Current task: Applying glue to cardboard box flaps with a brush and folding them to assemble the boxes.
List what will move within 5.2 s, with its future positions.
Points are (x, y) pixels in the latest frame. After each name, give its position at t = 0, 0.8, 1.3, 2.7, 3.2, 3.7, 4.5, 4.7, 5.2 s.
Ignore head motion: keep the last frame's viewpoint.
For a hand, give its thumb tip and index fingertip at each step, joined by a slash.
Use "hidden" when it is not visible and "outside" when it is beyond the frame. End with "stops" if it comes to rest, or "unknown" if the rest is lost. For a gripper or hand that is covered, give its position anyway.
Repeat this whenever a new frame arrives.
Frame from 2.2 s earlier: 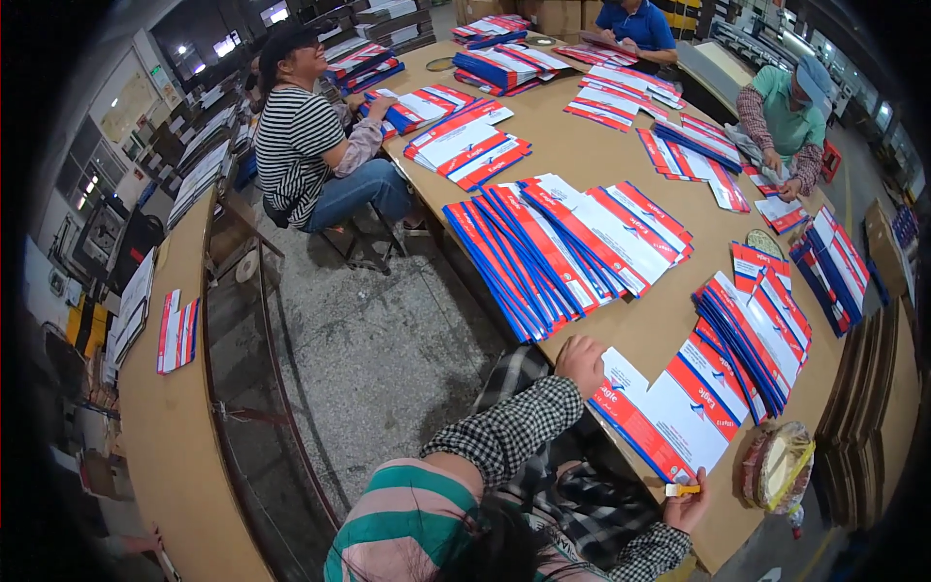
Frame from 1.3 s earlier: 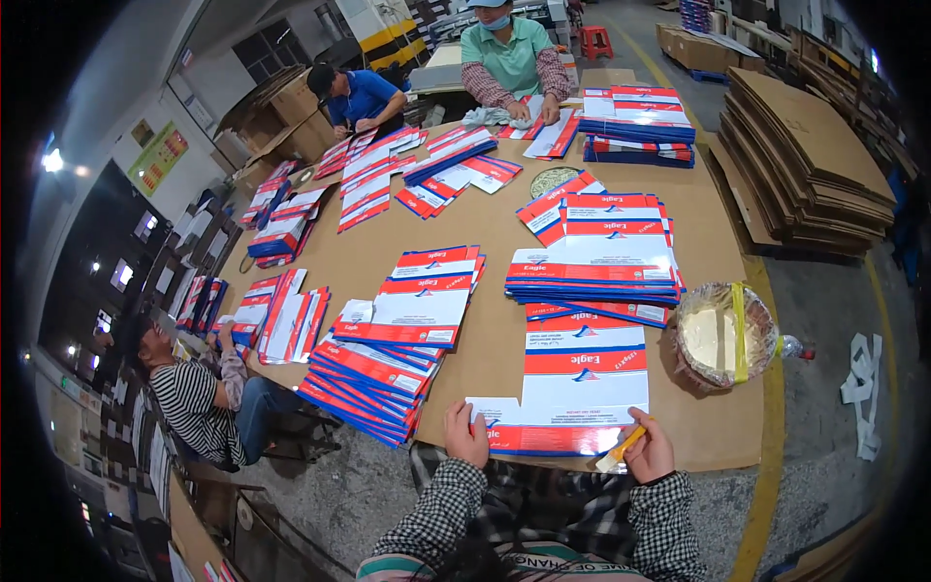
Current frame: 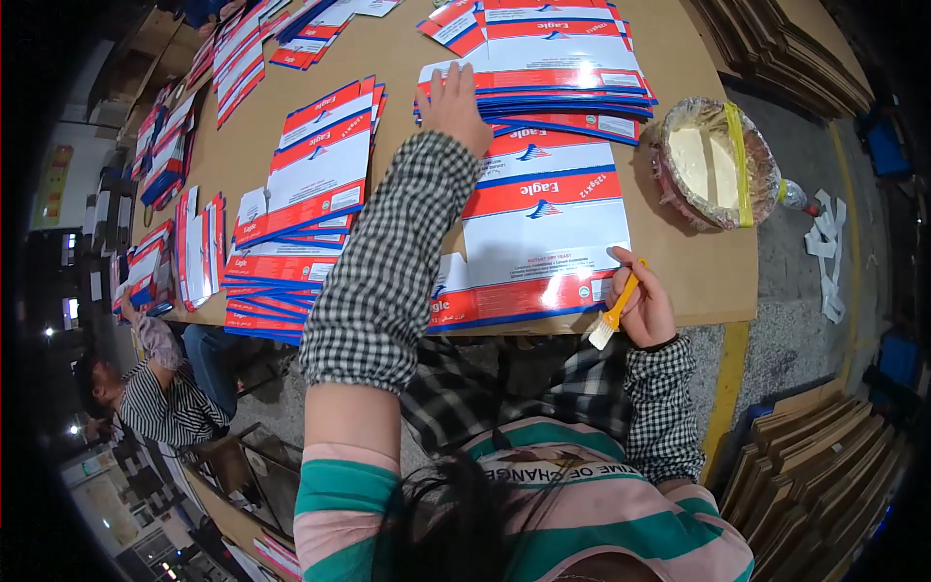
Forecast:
yellow-handled glue brush: (617, 310) (624, 304) (643, 335) (569, 280) (565, 285) (576, 111) (565, 119) outside (609, 251)
flat red, white and blue Eagle carton: (550, 47) (455, 57) (543, 214) (546, 201) (548, 193) (545, 204) (538, 203) (541, 196) (531, 197)
left hand: (475, 117)/(464, 68) (405, 120)/(398, 101) (479, 327)/(478, 311) (464, 275)/(455, 255) (459, 269)/(454, 253) (452, 269)/(450, 252) stops
right hand: (641, 261)/(615, 253) (649, 260)/(622, 249) (664, 289)/(634, 273) (591, 245)/(572, 240) (595, 244)/(576, 242) (616, 55)/(601, 70) (619, 44)/(584, 51) outside (656, 207)/(631, 200)

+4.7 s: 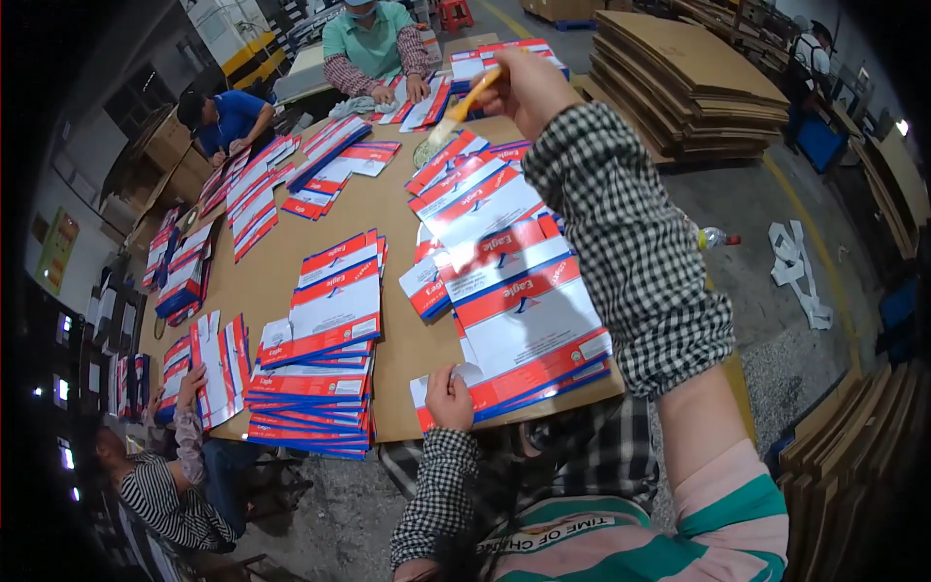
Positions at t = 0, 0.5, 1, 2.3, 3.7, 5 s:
yellow-handled glue brush: (464, 106) (574, 332) (658, 232) (635, 230) (638, 239) (507, 347)
right hand: (499, 67)/(490, 86) (599, 289)/(582, 291) (673, 219)/(664, 220) (638, 220)/(638, 222) (642, 236)/(636, 235) (526, 319)/(519, 329)

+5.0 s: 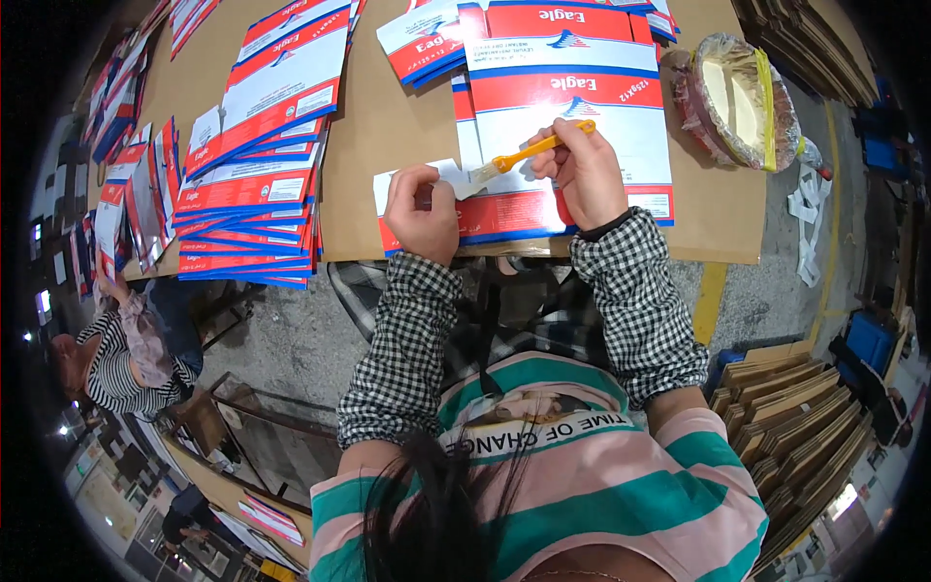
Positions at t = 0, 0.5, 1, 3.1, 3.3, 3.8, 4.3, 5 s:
yellow-handled glue brush: (527, 151) (528, 153) (526, 157) (528, 186) (523, 187) (520, 184) (525, 181) (532, 167)
right hand: (566, 120)/(551, 130) (569, 121)/(552, 131) (563, 124)/(547, 134) (548, 165)/(534, 173) (542, 170)/(531, 175) (541, 178)/(529, 179) (541, 180)/(530, 181) (558, 138)/(544, 150)

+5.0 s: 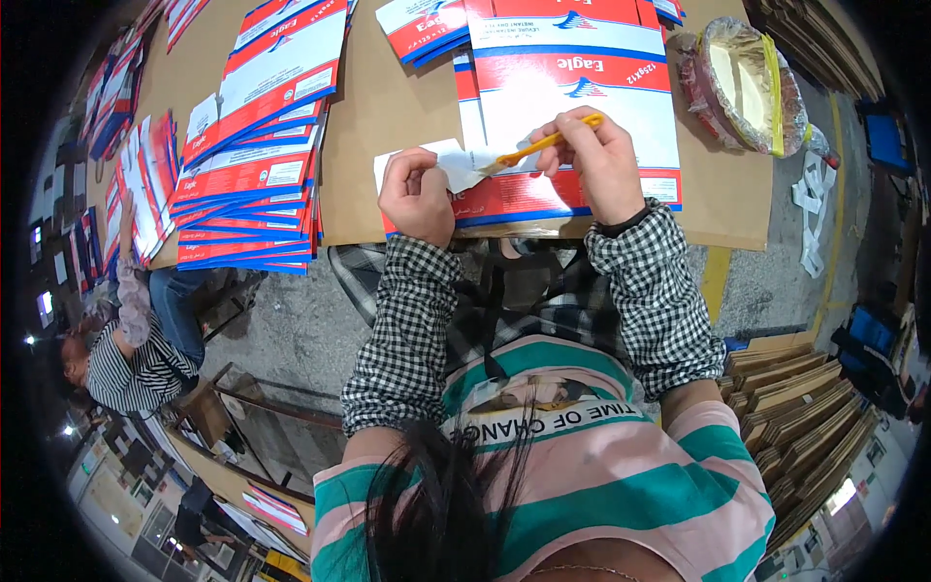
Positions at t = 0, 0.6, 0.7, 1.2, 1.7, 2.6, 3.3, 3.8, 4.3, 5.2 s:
yellow-handled glue brush: (537, 145) (540, 142) (539, 144) (539, 140) (538, 136) (802, 95) (752, 87) (779, 125) (559, 147) (599, 156)
flat red, white and blue Eagle carton: (570, 111) (571, 107) (570, 105) (571, 103) (574, 103) (556, 102) (551, 103) (558, 105) (570, 117) (575, 108)
left hand: (434, 172)/(433, 161) (433, 173)/(432, 161) (432, 173)/(432, 160) (435, 167)/(433, 158) (434, 169)/(434, 161) (421, 153)/(424, 153) (422, 147)/(424, 150) (425, 150)/(423, 151) (432, 158)/(431, 152) (442, 155)/(447, 136)
right hand: (563, 117)/(548, 129) (570, 110)/(554, 123) (570, 111)/(554, 124) (577, 107)/(559, 119) (571, 109)/(556, 120) (820, 100)/(813, 91) (770, 78)/(753, 77) (814, 133)/(792, 121) (599, 125)/(574, 135) (653, 134)/(630, 141)

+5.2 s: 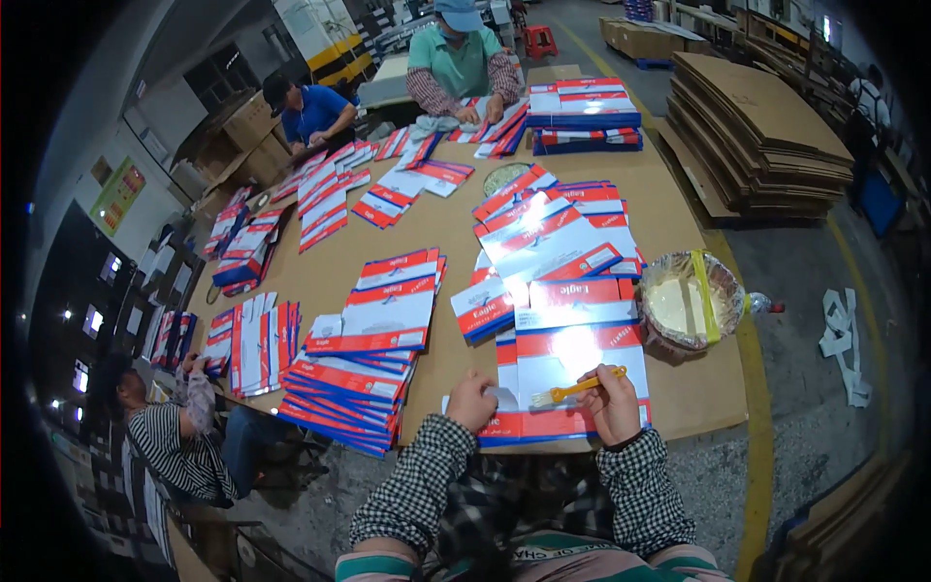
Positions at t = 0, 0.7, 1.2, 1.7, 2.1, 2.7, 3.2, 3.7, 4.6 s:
yellow-handled glue brush: (575, 388) (571, 428) (560, 404) (556, 419) (559, 443) (541, 455) (534, 436) (536, 425) (540, 399)
flat red, white and blue Eagle carton: (576, 361) (564, 360) (568, 362) (579, 361) (565, 356) (555, 362) (570, 359) stops
right hand: (608, 366)/(595, 375) (604, 393)/(588, 405) (583, 375)/(572, 385) (570, 392)/(564, 402) (561, 401)/(553, 411) (540, 403)/(535, 415) (533, 402)/(525, 407) (532, 389)/(525, 400) (519, 368)/(524, 379)

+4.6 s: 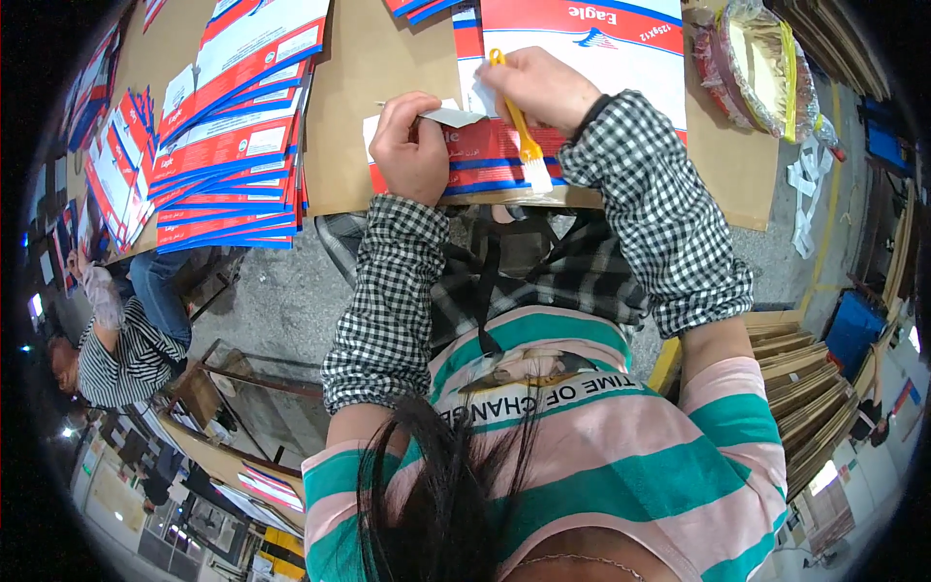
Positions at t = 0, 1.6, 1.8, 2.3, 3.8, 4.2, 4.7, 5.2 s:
yellow-handled glue brush: (521, 127) (539, 43) (643, 83) (736, 171) (764, 105) (739, 92) (642, 109) (549, 177)
flat red, white and blue Eagle carton: (582, 70) (574, 51) (576, 54) (580, 50) (259, 1) (280, 15) (220, 26) (220, 26)
left hand: (426, 115)/(435, 103) (429, 109)/(434, 98) (448, 97)/(440, 81) (440, 86)/(393, 60) (153, 117)/(152, 114) (175, 120)/(170, 129) (275, 10)/outside outside/(608, 11)
right hand: (489, 76)/(491, 92) (557, 24)/(539, 34) (690, 72)/(668, 71) (790, 182)/(769, 170) (853, 148)/(821, 112) (830, 124)/(796, 91) (748, 88)/(701, 61) (537, 114)/(509, 119)

